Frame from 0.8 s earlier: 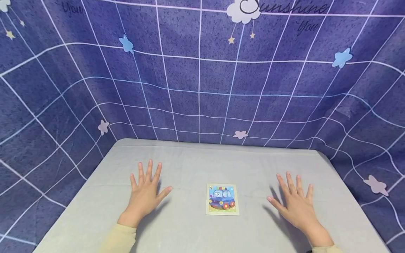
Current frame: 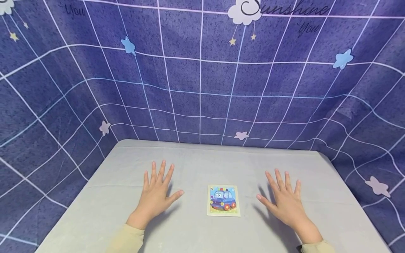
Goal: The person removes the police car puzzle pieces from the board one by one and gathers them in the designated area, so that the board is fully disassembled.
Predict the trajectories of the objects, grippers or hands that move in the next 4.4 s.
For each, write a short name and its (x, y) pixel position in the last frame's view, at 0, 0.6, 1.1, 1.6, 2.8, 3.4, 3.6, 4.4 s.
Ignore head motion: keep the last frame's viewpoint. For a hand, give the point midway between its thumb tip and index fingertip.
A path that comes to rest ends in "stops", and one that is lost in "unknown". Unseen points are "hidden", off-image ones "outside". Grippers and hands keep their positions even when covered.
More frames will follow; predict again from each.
left hand: (174, 178) (192, 184) (206, 196) (218, 213) (217, 219) stops
right hand: (258, 185) (243, 179) (232, 174) (220, 179) (210, 191) stops

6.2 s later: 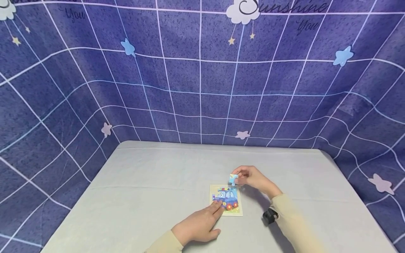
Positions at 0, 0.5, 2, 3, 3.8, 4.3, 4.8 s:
light blue sky corner puzzle piece: (233, 179) (248, 179) stops
puzzle piece with police siren lights: (225, 191) (225, 191) (224, 191) (225, 189) (252, 174) (263, 179) (263, 181)
right hand: (230, 179) (245, 178) (217, 192) (219, 189) (246, 174) (256, 178) (256, 178)

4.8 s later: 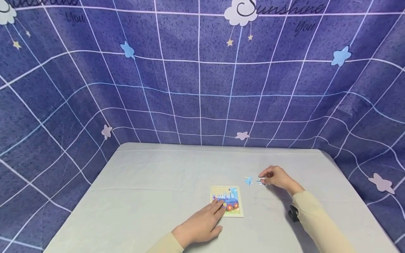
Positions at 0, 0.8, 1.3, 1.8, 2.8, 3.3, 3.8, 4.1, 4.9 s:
blue corner puzzle piece with rear window: (234, 193) (234, 191) (234, 191) (234, 191) (234, 190) (256, 177) (273, 180) (276, 181) (276, 181)
left hand: (220, 217) (231, 218) unknown
right hand: (256, 179) (227, 191) (227, 193) (228, 195) (230, 189) (250, 174) (269, 178) (271, 180) (256, 174)

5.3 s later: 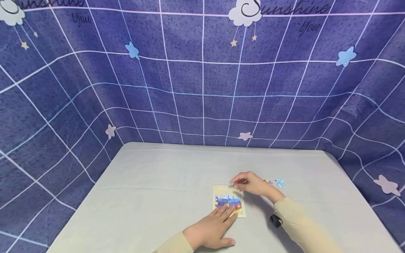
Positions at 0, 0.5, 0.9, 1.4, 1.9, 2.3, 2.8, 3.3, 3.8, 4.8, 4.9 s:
puzzle piece with car hood: (220, 201) (220, 201) (219, 201) (219, 200) (220, 198) (237, 188) (255, 193) (254, 194) hidden hidden hidden
right hand: (230, 185) (216, 196) (214, 197) (214, 197) (216, 195) (234, 186) (251, 192) (250, 193) (233, 191) (226, 198) (226, 198)

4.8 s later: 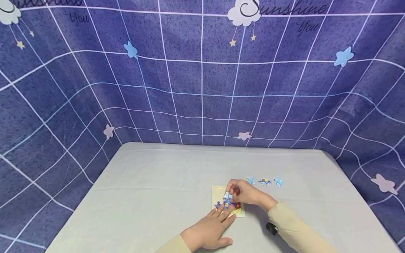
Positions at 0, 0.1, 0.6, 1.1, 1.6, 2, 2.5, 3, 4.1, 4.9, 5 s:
puzzle piece with car windshield and headlight: (227, 199) (227, 199) (227, 198) (237, 188) (262, 187) (269, 193) stops
puzzle piece with blue car side: (235, 201) (235, 201) (235, 201) (235, 201) (235, 201) (235, 201) (235, 201) (235, 201) (235, 199) (245, 194) (251, 192)
right hand: (226, 198) (225, 198) (224, 198) (234, 189) (259, 186) (265, 192) (266, 194) (258, 188) (231, 198) (241, 190) (246, 188)

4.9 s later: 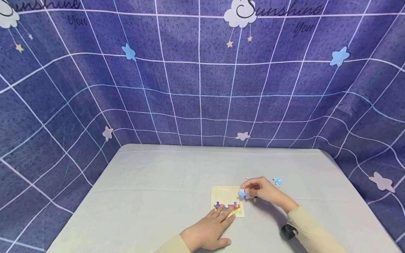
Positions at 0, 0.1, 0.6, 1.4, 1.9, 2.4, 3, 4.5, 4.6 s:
puzzle piece with blue car side: (244, 194) (250, 192) (277, 191) (281, 193) stops
right hand: (240, 190) (245, 188) (273, 189) (276, 193) (270, 190) (243, 188) (218, 200) (216, 203) (216, 204)

